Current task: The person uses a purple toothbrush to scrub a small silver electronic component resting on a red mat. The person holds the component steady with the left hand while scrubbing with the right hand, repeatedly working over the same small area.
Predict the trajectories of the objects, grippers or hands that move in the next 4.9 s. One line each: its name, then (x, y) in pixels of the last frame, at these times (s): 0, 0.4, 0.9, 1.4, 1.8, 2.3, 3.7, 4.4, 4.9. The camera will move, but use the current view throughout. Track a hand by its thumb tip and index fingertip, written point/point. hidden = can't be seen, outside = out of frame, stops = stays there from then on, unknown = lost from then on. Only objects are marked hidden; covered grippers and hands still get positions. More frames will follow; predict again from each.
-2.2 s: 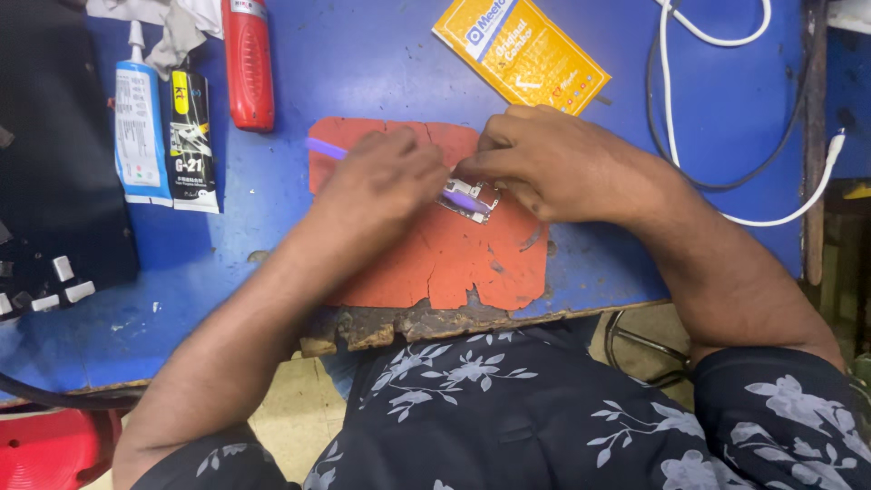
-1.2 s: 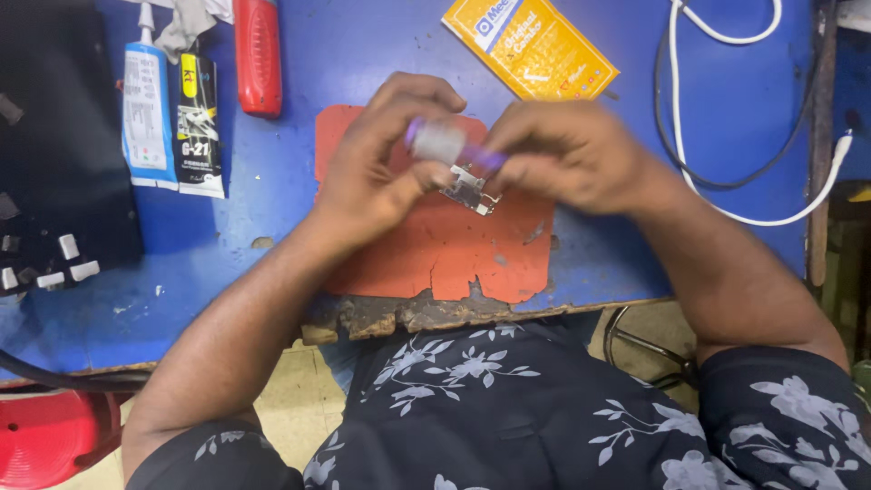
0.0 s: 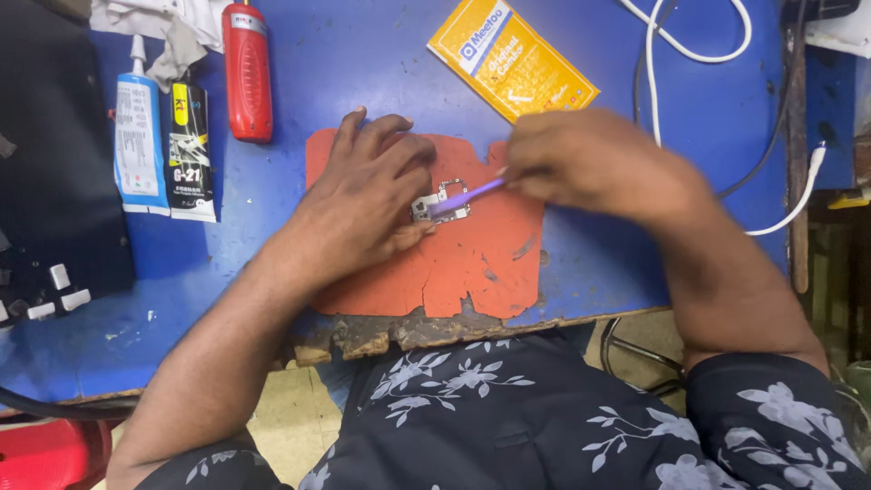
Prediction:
purple toothbrush: (490, 186) (495, 184) (472, 198) (494, 179) (472, 194) (484, 198) (495, 195) (485, 199) (473, 203)
left hand: (423, 235)/(414, 193) (418, 235)/(416, 188) (424, 233)/(417, 190) (421, 234)/(420, 189) (420, 232)/(419, 189) (420, 235)/(421, 190) (422, 237)/(422, 193) (401, 209)/(423, 190) (389, 203)/(426, 191)
right hand: (515, 196)/(504, 181) (521, 194)/(510, 180) (515, 199)/(504, 184) (521, 186)/(517, 174) (506, 199)/(496, 186) (515, 208)/(504, 196) (528, 204)/(518, 194) (517, 203)/(513, 192) (514, 211)/(503, 198)

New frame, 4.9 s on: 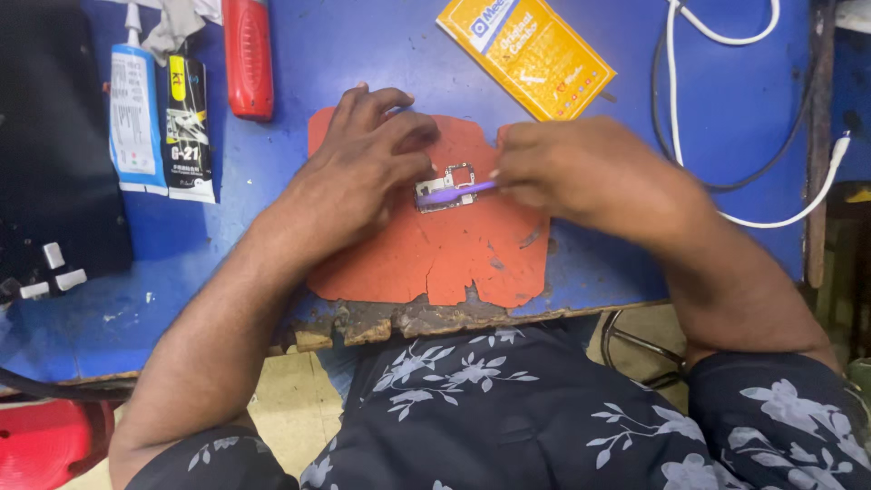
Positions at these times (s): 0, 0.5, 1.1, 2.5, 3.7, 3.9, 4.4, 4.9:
purple toothbrush: (479, 186) (482, 181) (493, 176) (493, 176) (469, 187) (499, 173) (470, 187) (501, 176)
right hand: (522, 196)/(510, 183) (511, 192)/(499, 176) (519, 183)/(512, 172) (523, 182)/(514, 167) (516, 188)/(513, 177) (527, 178)/(508, 155) (520, 189)/(508, 179) (529, 184)/(520, 173)

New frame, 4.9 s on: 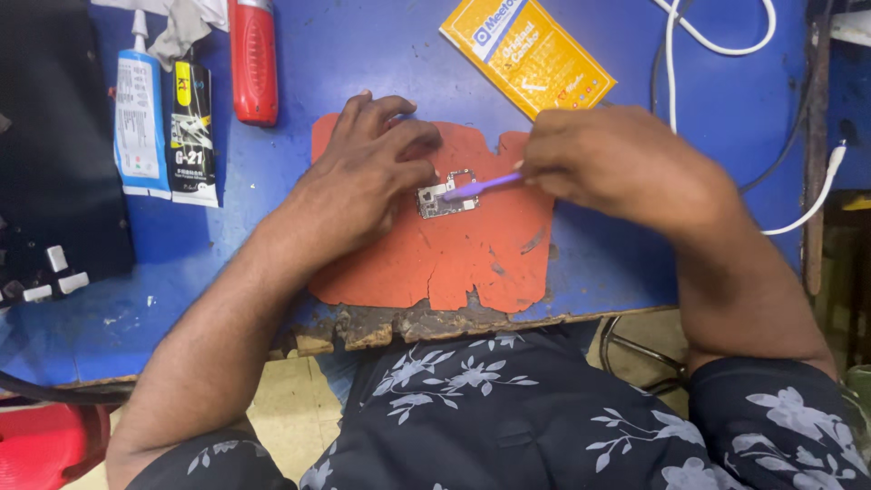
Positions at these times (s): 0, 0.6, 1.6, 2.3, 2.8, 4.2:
purple toothbrush: (502, 181) (489, 187) (487, 194) (492, 190) (475, 189) (468, 191)
right hand: (530, 189)/(521, 178) (523, 196)/(507, 183) (524, 203)/(513, 190) (516, 198)/(507, 184) (518, 197)/(511, 187) (517, 194)/(500, 184)

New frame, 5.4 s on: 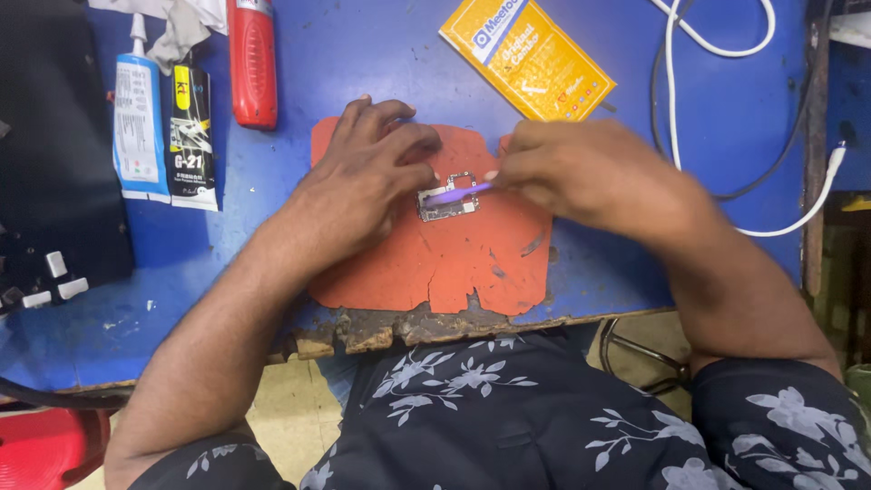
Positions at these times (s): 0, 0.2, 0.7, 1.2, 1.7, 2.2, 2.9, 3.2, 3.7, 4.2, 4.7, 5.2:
purple toothbrush: (480, 188) (476, 190) (482, 186) (478, 188) (475, 187) (488, 188) (491, 187) (483, 190) (470, 193) (487, 192) (469, 201) (477, 197)

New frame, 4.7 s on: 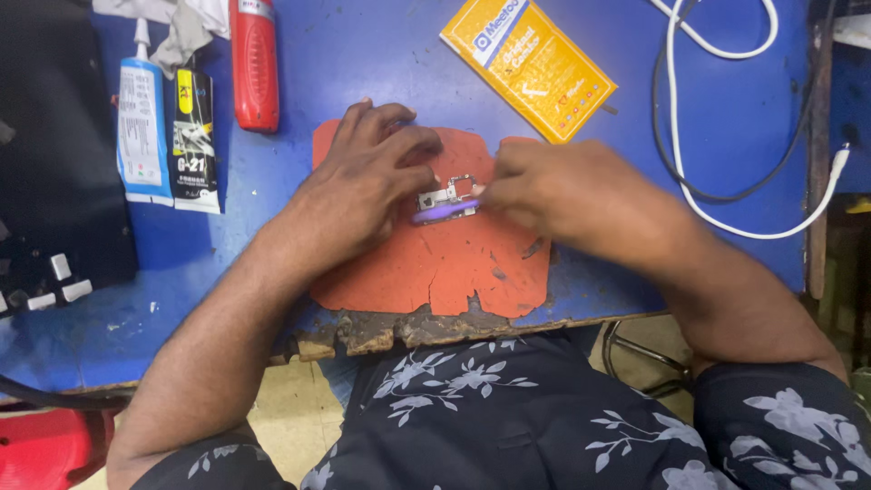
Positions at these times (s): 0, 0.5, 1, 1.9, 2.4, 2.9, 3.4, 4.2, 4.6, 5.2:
purple toothbrush: (468, 204) (476, 201) (468, 198) (480, 191) (475, 202) (472, 194) (492, 189) (468, 199) (476, 197) (467, 200)
right hand: (516, 216)/(496, 201) (517, 212)/(493, 201) (517, 209)/(494, 197) (512, 197)/(488, 182) (522, 211)/(496, 201) (519, 207)/(500, 194) (521, 196)/(499, 186) (518, 206)/(496, 191) (529, 206)/(503, 194) (520, 208)/(496, 191)

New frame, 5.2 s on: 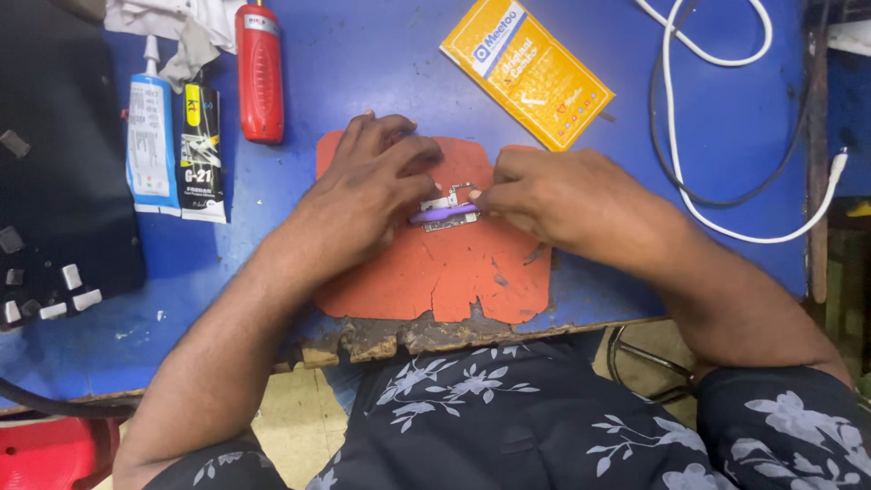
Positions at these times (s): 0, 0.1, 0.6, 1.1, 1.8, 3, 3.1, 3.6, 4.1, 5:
purple toothbrush: (465, 208) (487, 203) (470, 206) (486, 203) (496, 203) (476, 206) (495, 196) (469, 209) (494, 195) (496, 200)
right hand: (518, 216)/(494, 200) (518, 209)/(494, 195) (514, 217)/(490, 206) (516, 210)/(491, 195) (532, 211)/(500, 201) (524, 213)/(500, 201) (526, 202)/(504, 192) (520, 213)/(502, 201) (526, 198)/(505, 189) (527, 206)/(502, 192)

